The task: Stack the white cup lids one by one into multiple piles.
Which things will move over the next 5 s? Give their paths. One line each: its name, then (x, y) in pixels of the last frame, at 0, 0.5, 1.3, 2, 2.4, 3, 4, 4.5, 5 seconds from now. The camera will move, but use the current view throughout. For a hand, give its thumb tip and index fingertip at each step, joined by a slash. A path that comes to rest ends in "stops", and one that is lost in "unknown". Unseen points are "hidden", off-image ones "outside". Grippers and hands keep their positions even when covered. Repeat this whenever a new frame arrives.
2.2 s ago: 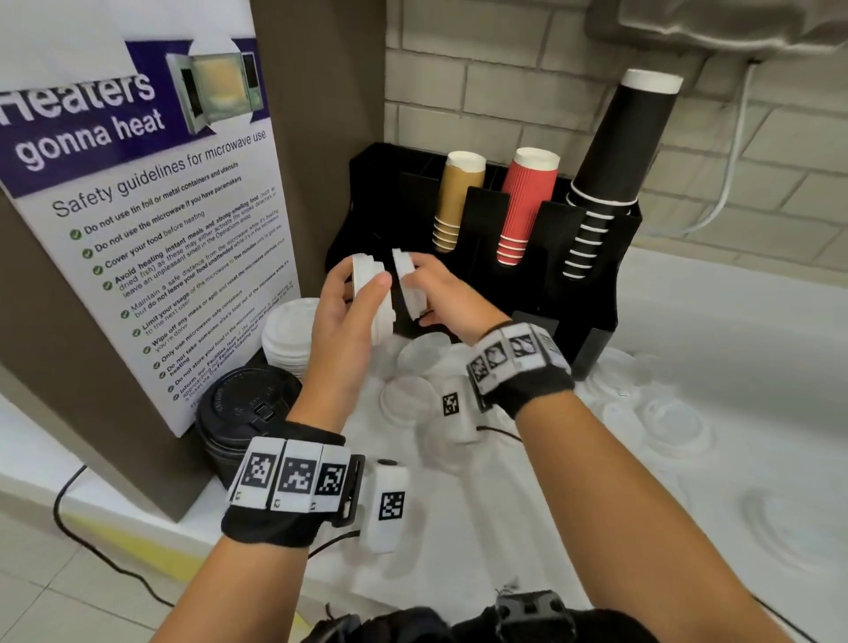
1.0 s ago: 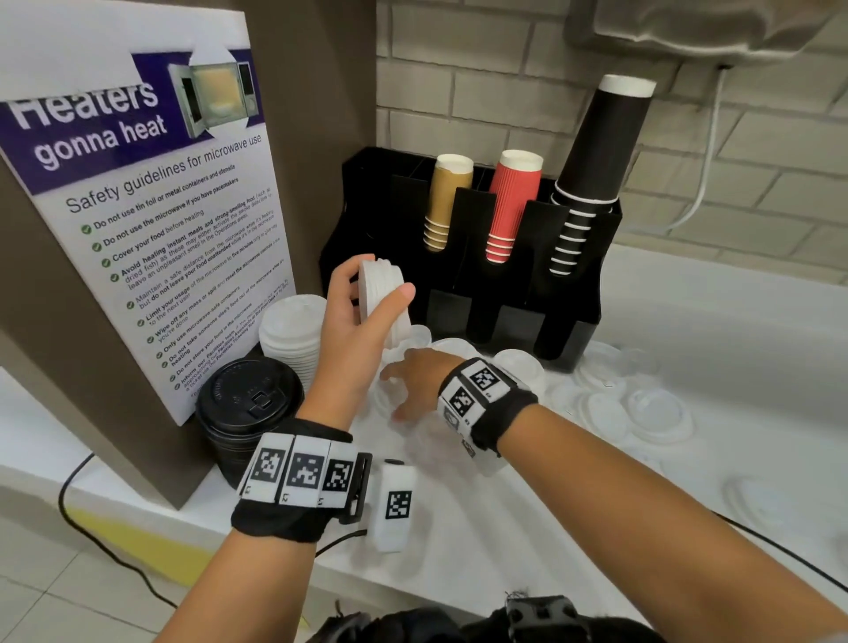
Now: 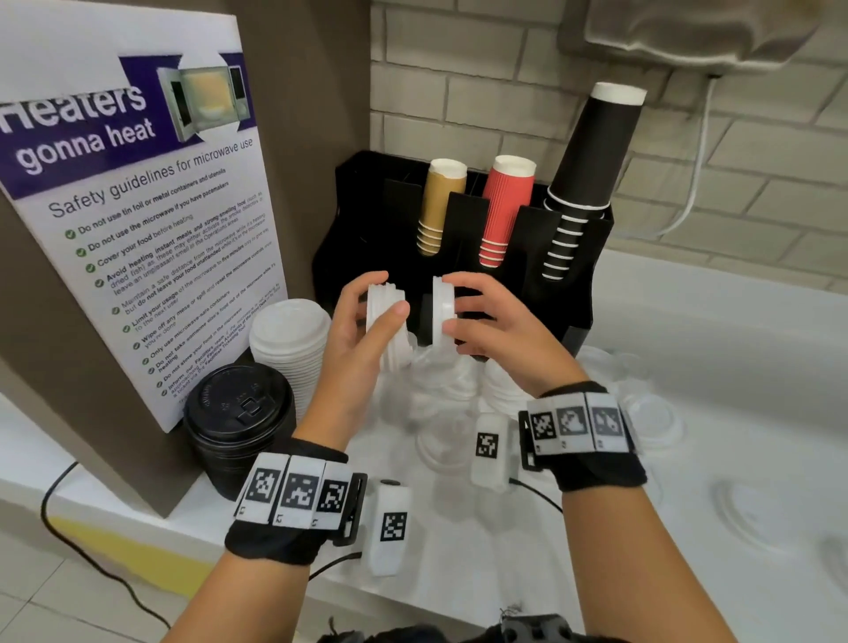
stack of small white lids: (388, 325) (404, 332) (373, 314) (419, 345) (433, 356) (442, 359) (396, 351) (410, 358) (403, 355)
small white cup lid: (441, 314) (425, 334) hidden hidden hidden hidden hidden hidden hidden
small white cup lid: hidden hidden (409, 354) (455, 339) (455, 353) (465, 355) hidden hidden hidden
left hand: (404, 305)/(393, 273) (409, 301)/(408, 283) (387, 297)/(372, 263) (428, 318)/(431, 294) (432, 316)/(445, 312) (445, 320)/(452, 316) (396, 319)/(397, 311) (418, 328)/(422, 315) (416, 328)/(408, 312)
right hand: (436, 325)/(437, 279) (421, 356)/(423, 294) (411, 385)/(399, 374) (468, 333)/(457, 296) (440, 379)/(447, 308) (446, 382)/(457, 308) (436, 390)/(424, 352) (423, 361)/(421, 311) (446, 340)/(436, 309)

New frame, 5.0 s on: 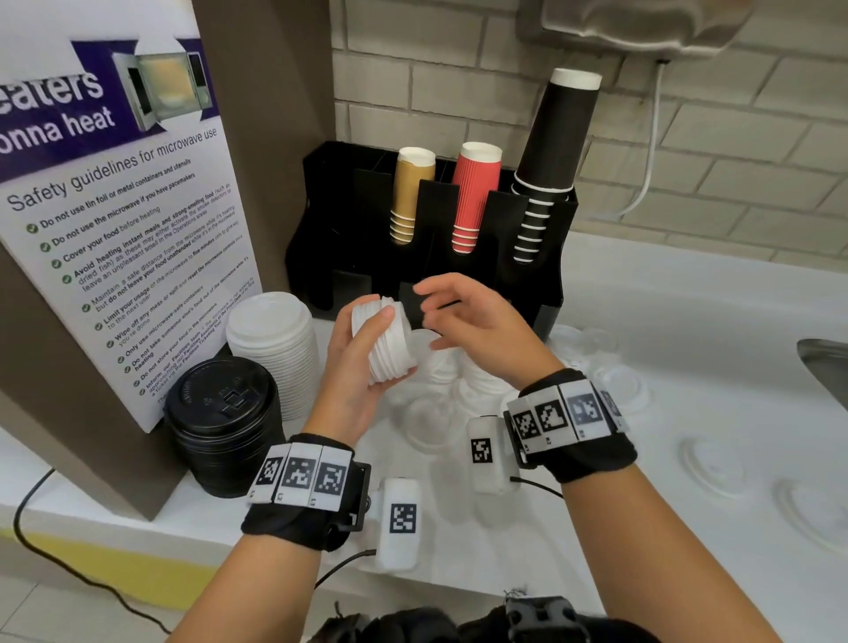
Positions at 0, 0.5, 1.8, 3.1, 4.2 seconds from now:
stack of small white lids: (384, 339) (368, 335) (376, 332) (395, 343) (368, 326)
small white cup lid: (432, 422) (421, 407) (420, 415) (422, 339) hidden
left hand: (395, 312)/(386, 298) (368, 311)/(365, 294) (380, 310)/(373, 290) (406, 323)/(395, 299) (378, 313)/(363, 291)
right hand: (425, 322)/(414, 293) (428, 428)/(400, 381) (427, 449)/(401, 386) (421, 354)/(423, 303) (408, 378)/(410, 328)

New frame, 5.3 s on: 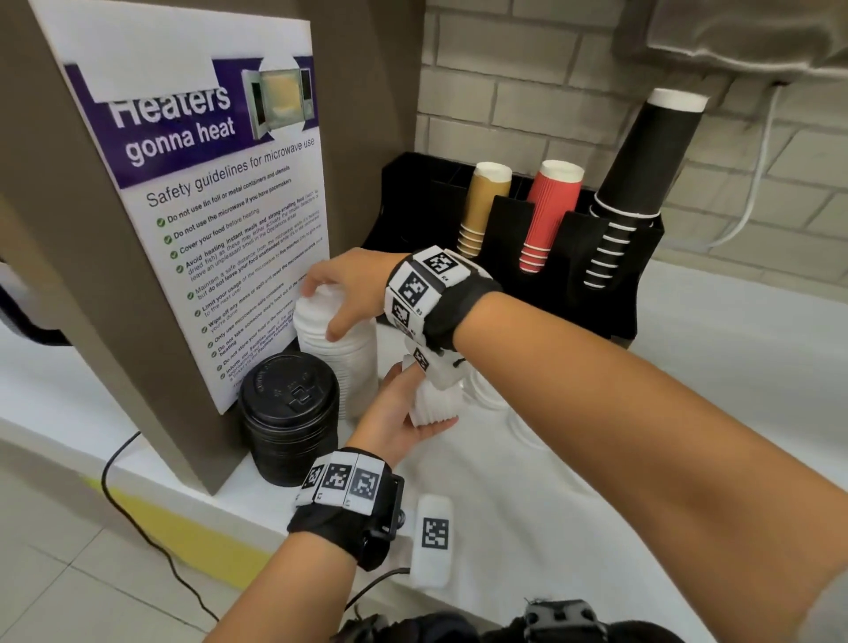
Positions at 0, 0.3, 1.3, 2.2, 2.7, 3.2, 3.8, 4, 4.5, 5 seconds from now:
stack of small white lids: (435, 399) (436, 399) (425, 366) (457, 362) (438, 350) (442, 351) (457, 357) (461, 357) (469, 360) (486, 366)
small white cup lid: hidden hidden (479, 377) (487, 361) hidden hidden hidden hidden hidden hidden
small white cup lid: hidden hidden hidden hidden hidden hidden (499, 365) (518, 369) (501, 357) (502, 356)
left hand: (431, 361)/(432, 358) (433, 365)/(433, 361) (437, 344)/(423, 336) (473, 352)/(455, 322) (460, 340)/(432, 315) (452, 343)/(434, 313) (472, 347)/(456, 318) (469, 348)/(461, 318) (479, 356)/(466, 318) (464, 328)/(488, 330)
right hand: (324, 333)/(307, 285) (332, 343)/(312, 293) (490, 402)/(481, 357) (488, 374)/(489, 322) (481, 348)/(478, 330) (469, 400)/(461, 368) (501, 344)/(499, 331) (518, 343)/(517, 336) (509, 354)/(506, 322) (494, 362)/(510, 320)

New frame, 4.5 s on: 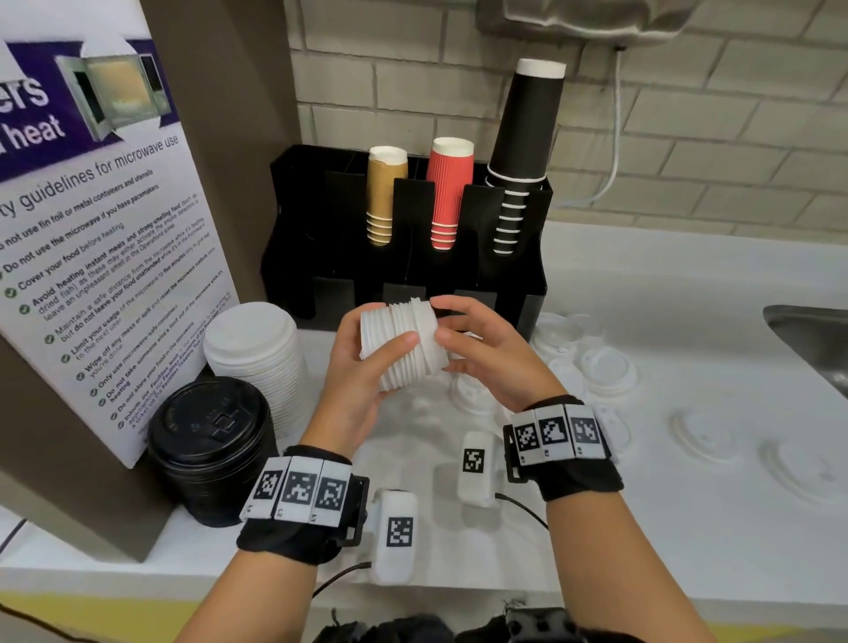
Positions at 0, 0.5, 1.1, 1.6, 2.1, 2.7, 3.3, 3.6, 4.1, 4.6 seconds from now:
stack of small white lids: (399, 345) (417, 347) (426, 406) (418, 406) (422, 410) (419, 407) (425, 408) stops
small white cup lid: hidden hidden (479, 348) (474, 348) (446, 370) (421, 390) hidden hidden hidden hidden
small white cup lid: hidden hidden hidden hidden hidden hidden (476, 353) (472, 336) (432, 388) (426, 391)
left hand: (408, 338)/(388, 305) (388, 314)/(413, 312) (427, 386)/(413, 378) (437, 428)/(404, 358) (430, 433)/(411, 374) (432, 437)/(413, 377) (438, 431)/(413, 369) (438, 431)/(419, 375) stops
right hand: (437, 330)/(428, 300) (424, 341)/(432, 298) (480, 334)/(473, 329) (464, 353)/(478, 329) (441, 372)/(436, 347) (410, 414)/(401, 372) (466, 348)/(484, 329) (463, 335)/(470, 318) (426, 410)/(418, 366) (420, 420)/(410, 370)

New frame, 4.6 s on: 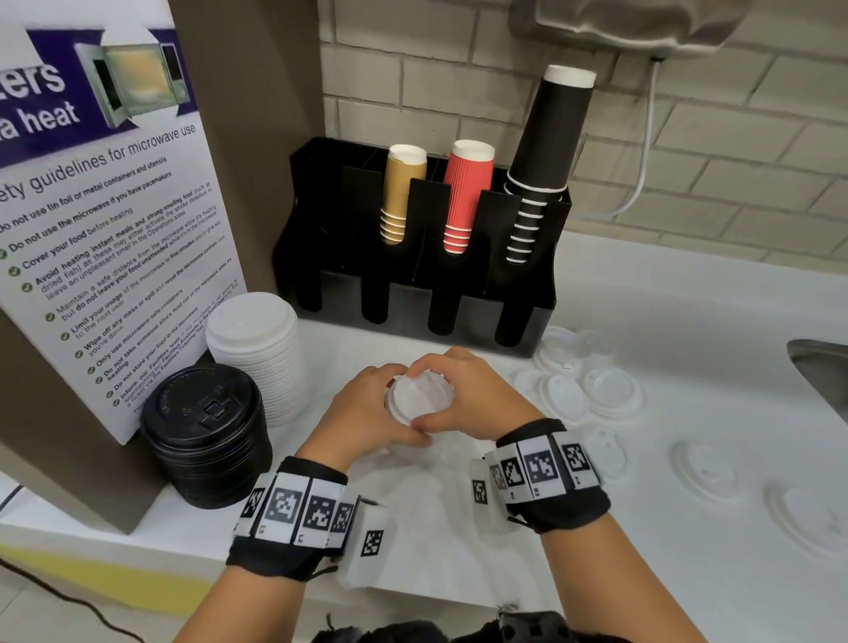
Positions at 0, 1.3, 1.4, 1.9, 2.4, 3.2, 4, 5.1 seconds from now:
stack of small white lids: (419, 412) (420, 414) (419, 413) (420, 414) (421, 414) (428, 412) (447, 414) (443, 417)
small white cup lid: hidden hidden hidden hidden (474, 388) (439, 394) hidden hidden
small white cup lid: hidden hidden hidden hidden hidden hidden (521, 412) (513, 367)
left hand: (430, 442)/(418, 378) (429, 442)/(410, 378) (426, 445)/(409, 381) (428, 436)/(411, 375) (430, 436)/(411, 374) (444, 439)/(425, 378) (461, 438)/(443, 376) (458, 431)/(434, 366)
right hand: (410, 425)/(406, 373) (412, 417)/(415, 368) (406, 418)/(411, 366) (457, 355)/(457, 338) (469, 415)/(460, 371) (427, 414)/(423, 372) (488, 405)/(505, 379) (543, 340)/(522, 338)

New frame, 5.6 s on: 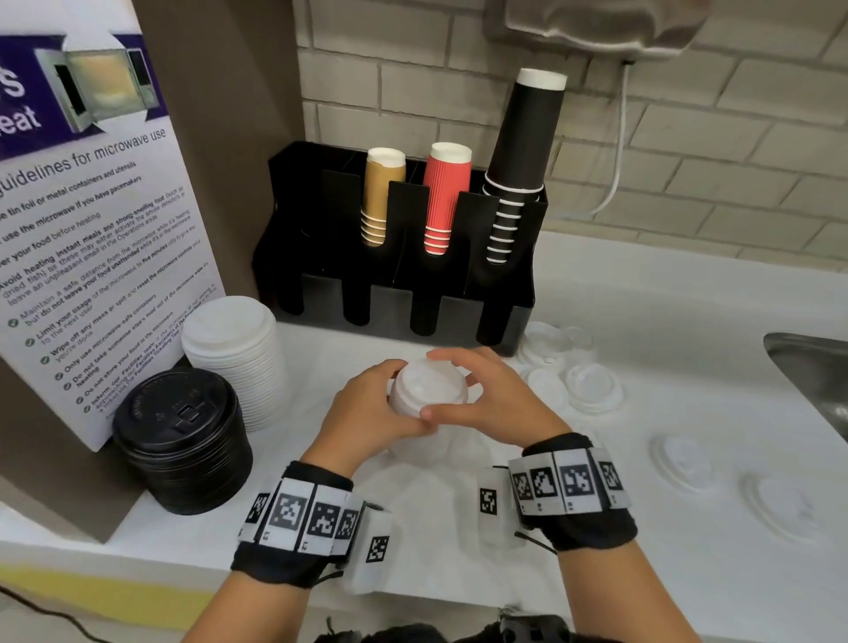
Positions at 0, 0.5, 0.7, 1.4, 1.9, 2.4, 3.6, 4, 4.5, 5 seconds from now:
small white cup lid: (546, 390) (546, 390) (546, 390) (521, 357) (431, 385) (425, 387) hidden hidden hidden hidden
small white cup lid: hidden hidden hidden hidden hidden hidden (445, 369) (430, 381) hidden hidden
left hand: (440, 424)/(421, 371) (434, 429)/(416, 368) (437, 430)/(416, 364) (434, 429)/(414, 363) (435, 428)/(416, 371) (434, 427)/(405, 356) (442, 415)/(414, 352) (440, 421)/(390, 327) (442, 416)/(417, 357) (442, 416)/(417, 358)
right hand: (422, 409)/(426, 352) (420, 409)/(412, 366) (414, 417)/(411, 369) (507, 383)/(515, 335) (421, 415)/(420, 350) (416, 417)/(409, 360) (441, 379)/(440, 344) (420, 399)/(418, 356) (474, 378)/(479, 350) (566, 464)/(559, 423)

